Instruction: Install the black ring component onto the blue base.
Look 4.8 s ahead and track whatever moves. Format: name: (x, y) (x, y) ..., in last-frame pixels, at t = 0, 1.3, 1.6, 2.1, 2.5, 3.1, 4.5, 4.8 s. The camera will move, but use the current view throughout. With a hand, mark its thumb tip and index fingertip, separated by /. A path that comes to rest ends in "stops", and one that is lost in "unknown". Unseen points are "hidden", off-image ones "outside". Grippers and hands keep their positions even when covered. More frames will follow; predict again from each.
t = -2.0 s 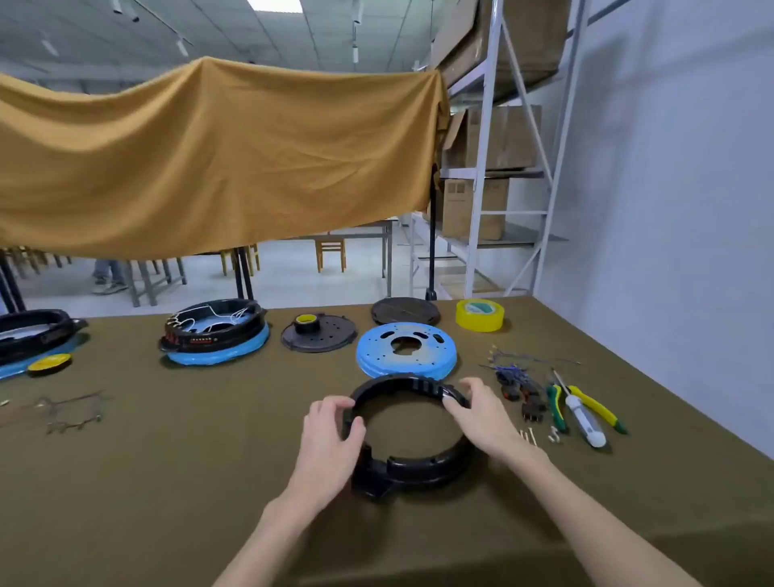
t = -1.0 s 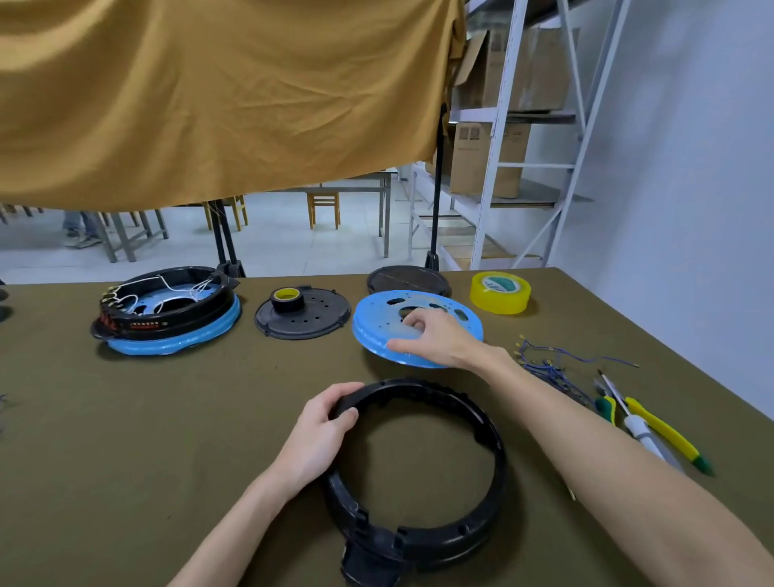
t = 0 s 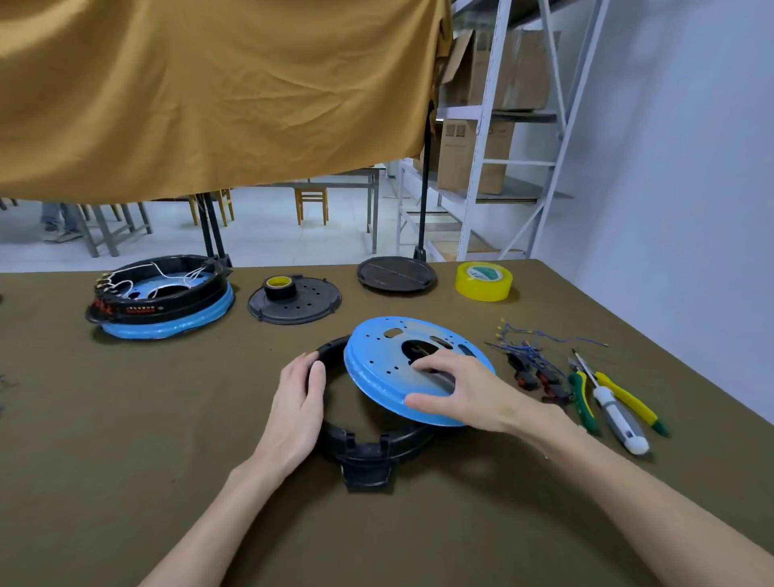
black plastic ring: (375, 405) (274, 324) (276, 325) (345, 349) (342, 371) (376, 384) (395, 396) (394, 408)
blue round perforated base: (418, 368) (424, 384) (391, 392) (378, 409) (384, 411) (381, 405) (387, 403) (384, 412)
left hand: (317, 360)/(320, 350) (205, 338)/(249, 370) (205, 337)/(249, 372) (344, 373)/(299, 397) (353, 392)/(317, 412) (295, 351)/(299, 338) (311, 363)/(322, 360) (315, 353)/(331, 381)
right hand: (407, 398)/(409, 364) (395, 427)/(404, 388) (400, 380)/(405, 362) (437, 363)/(422, 356) (439, 390)/(432, 363) (429, 369)/(427, 358) (429, 337)/(423, 347) (443, 358)/(444, 367)

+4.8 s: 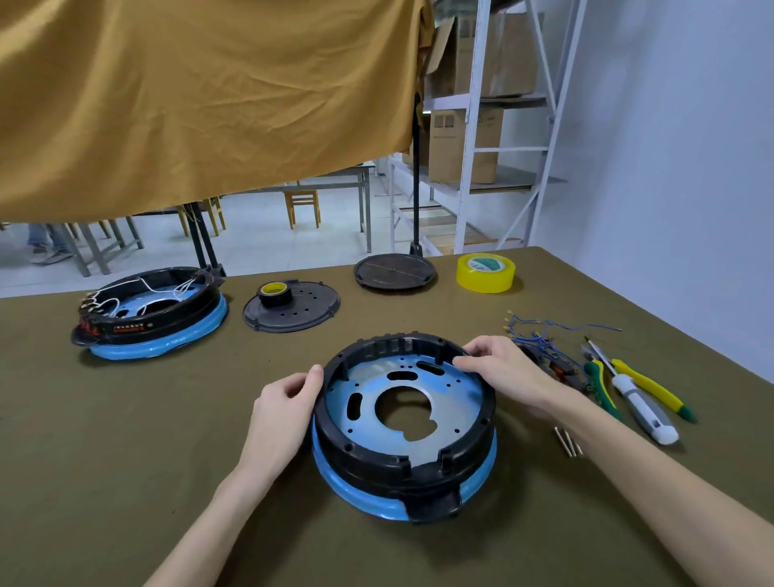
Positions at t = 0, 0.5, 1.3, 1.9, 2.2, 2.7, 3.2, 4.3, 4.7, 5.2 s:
black plastic ring: (405, 414) (402, 406) (398, 400) (402, 416) (405, 426) (410, 435) (416, 432) (434, 425) stops
blue round perforated base: (404, 428) (404, 428) (404, 428) (404, 428) (404, 428) (404, 428) (398, 474) (425, 443) (427, 446) (436, 447)
left hand: (317, 362)/(335, 390) (314, 371)/(338, 386) (312, 377)/(328, 371) (301, 379)/(315, 384) (303, 379)/(325, 383) (308, 375)/(332, 377) (356, 523)/(349, 369) (376, 496)/(357, 365) (376, 482)/(358, 363) (362, 480)/(359, 378)
right hand: (453, 357)/(455, 367) (441, 346)/(434, 356) (454, 352)/(436, 348) (450, 351)/(428, 344) (458, 364)/(436, 352) (405, 389)/(414, 356) (417, 385)/(419, 372) (449, 348)/(438, 351) stops

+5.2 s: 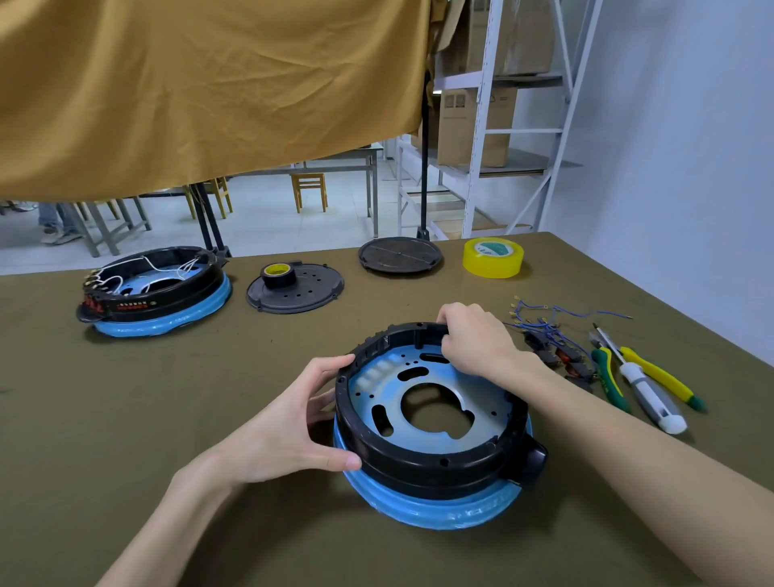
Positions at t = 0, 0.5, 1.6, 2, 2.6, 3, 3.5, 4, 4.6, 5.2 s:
black plastic ring: (432, 408) (431, 410) (436, 408) (435, 409) (416, 384) (421, 384) (418, 386) (418, 387) (423, 405) (422, 404)
blue round perforated base: (433, 427) (435, 426) (434, 433) (431, 430) (427, 406) (431, 401) (421, 402) (420, 404) (423, 421) (421, 418)
left hand: (360, 460)/(360, 359) (364, 466)/(355, 365) (373, 467)/(360, 361) (377, 471)/(360, 360) (392, 477)/(346, 368) (433, 372)/(431, 352) (444, 386)/(443, 351) (444, 387)/(433, 361) (452, 393)/(438, 369) (454, 388)/(434, 372)
right hand: (453, 335)/(445, 332) (447, 332)/(440, 328) (452, 332)/(435, 334) (471, 365)/(481, 349) (458, 335)/(465, 346) (461, 320)/(470, 354) (455, 318)/(456, 346) (454, 317)/(458, 336) (448, 334)/(437, 342) (464, 327)/(468, 355)

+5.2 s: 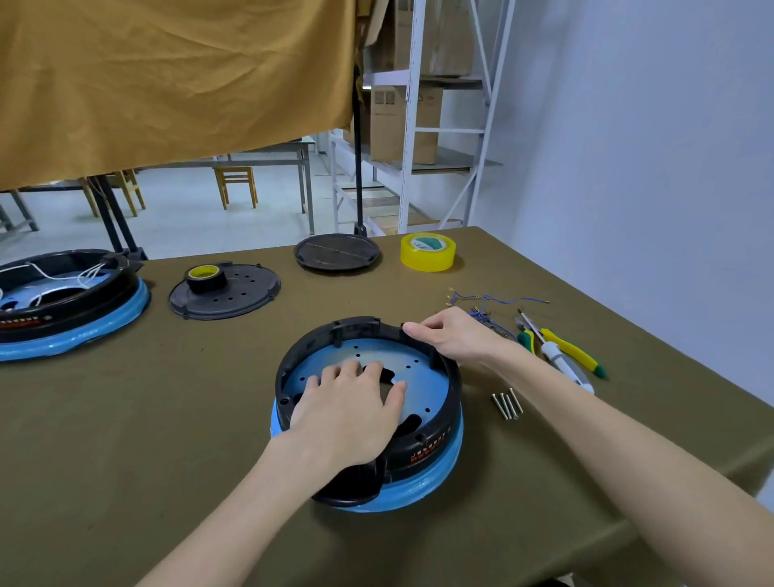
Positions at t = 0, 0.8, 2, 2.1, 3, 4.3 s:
black plastic ring: (368, 399) (358, 388) (351, 380) stops
blue round perforated base: (368, 414) (359, 400) (353, 396) stops
small silver screw: hidden hidden hidden (531, 394) (431, 351) (429, 345)
left hand: (399, 381)/(378, 367) (444, 416)/(423, 393) (422, 405)/(426, 334) (423, 404)/(425, 333) (432, 411)/(421, 348) (419, 411)/(430, 363)
right hand: (405, 321)/(410, 347) (416, 331)/(412, 351) (525, 386)/(527, 386) (533, 397)/(532, 395) (436, 350)/(431, 348) (430, 335)/(426, 341)

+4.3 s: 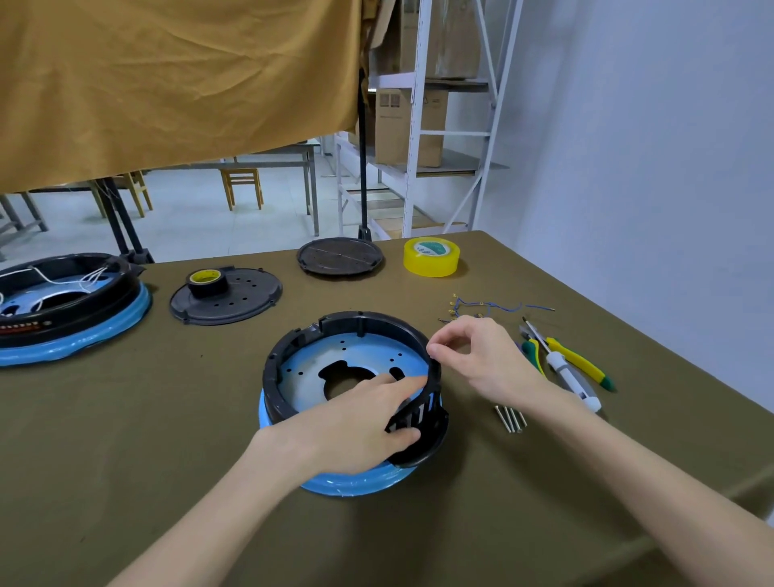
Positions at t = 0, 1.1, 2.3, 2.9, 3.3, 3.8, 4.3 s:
black plastic ring: (352, 390) (351, 393) (349, 390) (349, 387) (343, 377) (341, 337) (368, 377)
blue round perforated base: (351, 405) (351, 407) (349, 401) (350, 400) (349, 390) (368, 352) (398, 370)
left hand: (419, 425)/(431, 374) (416, 429)/(430, 377) (395, 483)/(414, 382) (402, 470)/(413, 377) (449, 415)/(431, 321) (405, 364)/(391, 281) (326, 302)/(329, 316)
right hand: (432, 346)/(427, 351) (433, 361)/(429, 361) (424, 369)/(428, 387) (418, 358)/(437, 380) (411, 343)/(424, 367) (422, 293)/(407, 321) (350, 260)/(365, 278)

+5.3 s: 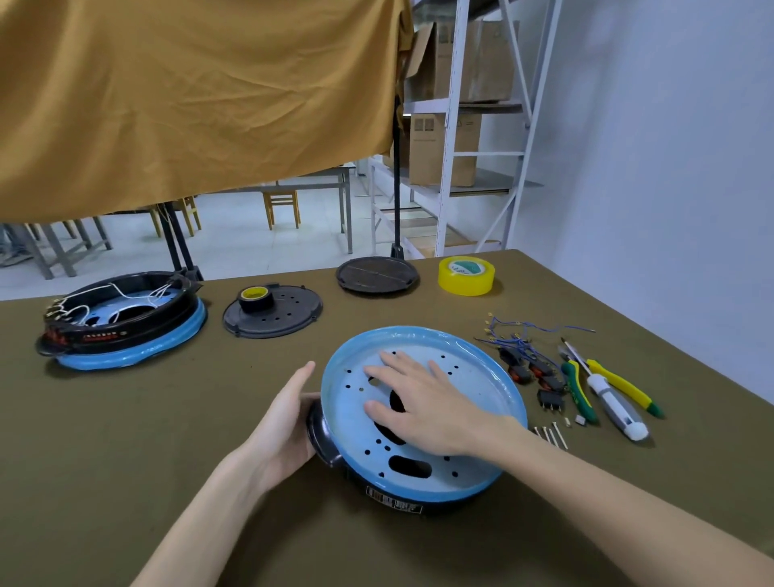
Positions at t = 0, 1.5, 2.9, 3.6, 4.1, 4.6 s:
black plastic ring: (409, 431) (441, 408) (412, 386) (431, 373) (425, 382) (424, 385)
blue round perforated base: (422, 411) (456, 374) (418, 380) (422, 383) (420, 398) (420, 400)
left hand: (322, 362)/(360, 394) (353, 359)/(372, 355) (500, 395)/(485, 346) (357, 353)/(362, 341) (352, 376)/(349, 363) (348, 368)/(345, 354)
right hand: (368, 398)/(366, 364) (398, 342)/(379, 329) (495, 346)/(495, 368) (492, 345)/(496, 372) (470, 338)/(491, 354) (479, 342)/(495, 371)

